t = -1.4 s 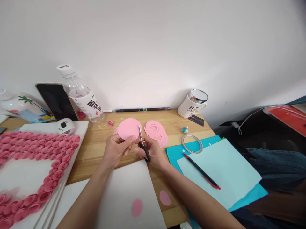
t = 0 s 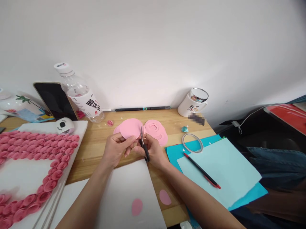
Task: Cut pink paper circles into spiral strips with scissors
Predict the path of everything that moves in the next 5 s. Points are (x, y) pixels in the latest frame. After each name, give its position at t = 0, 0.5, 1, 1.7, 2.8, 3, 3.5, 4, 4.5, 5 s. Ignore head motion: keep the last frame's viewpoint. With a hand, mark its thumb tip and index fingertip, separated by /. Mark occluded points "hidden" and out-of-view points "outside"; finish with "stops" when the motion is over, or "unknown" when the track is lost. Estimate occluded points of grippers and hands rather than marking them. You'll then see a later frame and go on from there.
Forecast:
left hand: (136, 138)/(135, 142) (135, 137)/(131, 143) (134, 135)/(129, 142) (136, 137)/(134, 144) (133, 134)/(128, 142) (131, 133)/(126, 140) (136, 137)/(132, 143) (137, 138)/(133, 144) (135, 137)/(130, 143) (132, 136)/(128, 142)

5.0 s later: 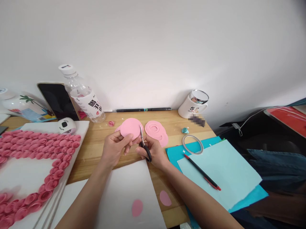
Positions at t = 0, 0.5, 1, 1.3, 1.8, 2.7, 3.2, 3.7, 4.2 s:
left hand: (134, 136)/(130, 142) (135, 136)/(131, 143) (136, 137)/(135, 142) (136, 138)/(131, 143) (134, 135)/(130, 140) (137, 138)/(136, 143) (136, 137)/(135, 142) (135, 136)/(132, 141) (137, 139)/(135, 143)

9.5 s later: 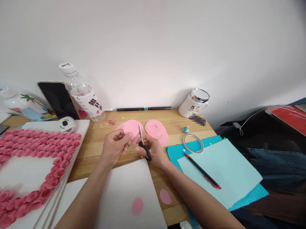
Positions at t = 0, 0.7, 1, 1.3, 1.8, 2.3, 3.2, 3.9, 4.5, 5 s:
left hand: (135, 135)/(129, 141) (137, 138)/(134, 142) (136, 137)/(132, 142) (135, 136)/(131, 142) (134, 135)/(130, 140) (136, 134)/(134, 141) (135, 136)/(135, 140) (134, 133)/(130, 140) (136, 135)/(134, 143) (138, 137)/(134, 145)

